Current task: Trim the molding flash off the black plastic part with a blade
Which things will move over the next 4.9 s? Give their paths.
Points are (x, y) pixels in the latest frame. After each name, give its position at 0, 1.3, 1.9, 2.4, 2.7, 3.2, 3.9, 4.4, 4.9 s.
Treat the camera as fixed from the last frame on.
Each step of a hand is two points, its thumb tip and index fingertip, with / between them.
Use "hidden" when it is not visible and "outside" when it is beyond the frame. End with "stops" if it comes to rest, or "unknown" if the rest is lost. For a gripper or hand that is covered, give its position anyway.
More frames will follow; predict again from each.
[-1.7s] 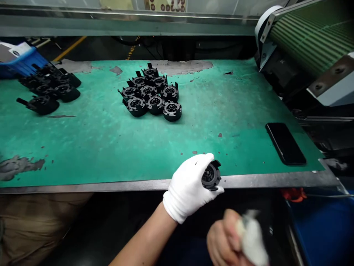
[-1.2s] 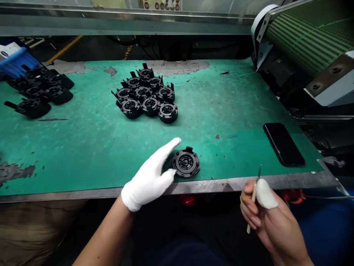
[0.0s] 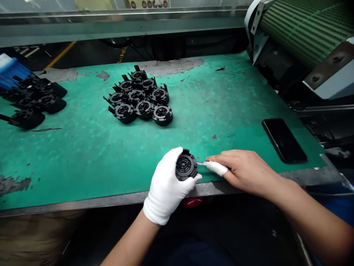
black cylindrical plastic part: (186, 166) (191, 195) (193, 196) (193, 197) (193, 197) (193, 197) (200, 215) (189, 223) (181, 181)
white-handled trimming knife: (207, 164) (213, 207) (208, 204) (205, 195) (207, 196) (204, 195) (229, 208) (210, 205) (217, 191)
left hand: (198, 175)/(182, 149) (199, 200)/(190, 184) (202, 202)/(191, 184) (203, 205)/(191, 185) (203, 205)/(191, 185) (203, 204)/(192, 184) (212, 238)/(195, 190) outside/(186, 191) (179, 179)/(180, 164)
right hand: (218, 165)/(206, 162) (221, 209)/(207, 208) (210, 204)/(200, 210) (208, 193)/(214, 215) (210, 194)/(206, 212) (207, 193)/(209, 212) (219, 213)/(212, 212) (209, 222)/(213, 228) (221, 199)/(207, 189)

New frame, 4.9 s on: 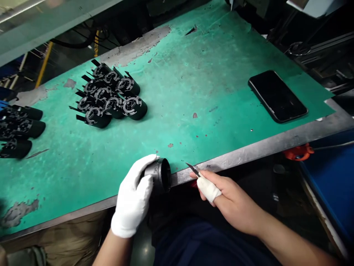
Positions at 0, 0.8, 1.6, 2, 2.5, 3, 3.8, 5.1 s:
black cylindrical plastic part: (158, 176) (158, 164) (157, 162) (156, 159) (158, 161) (158, 168) (155, 169) (142, 215)
white-handled trimming knife: (199, 176) hidden (183, 154) (176, 155) (179, 162) (184, 161) (174, 171) (187, 212)
left hand: (152, 175)/(154, 159) (142, 150)/(155, 147) (146, 156)/(154, 147) (142, 148)/(155, 144) (142, 152)/(154, 145) (144, 173)/(151, 164) (139, 167)/(147, 158) (154, 236)/(133, 184)
right hand: (203, 184)/(190, 177) (189, 164)/(173, 154) (198, 156)/(180, 152) (190, 158)/(186, 160) (194, 163)/(180, 157) (193, 168)/(173, 160) (193, 172)/(175, 167) (175, 232)/(173, 221)

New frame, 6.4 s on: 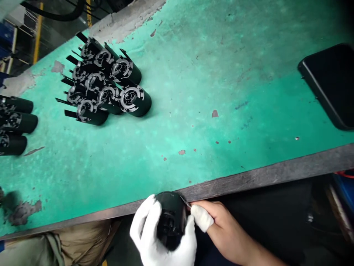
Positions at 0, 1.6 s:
left hand: (184, 211)/(161, 204) (185, 211)/(176, 227)
right hand: (193, 210)/(191, 226) (193, 209)/(203, 225)

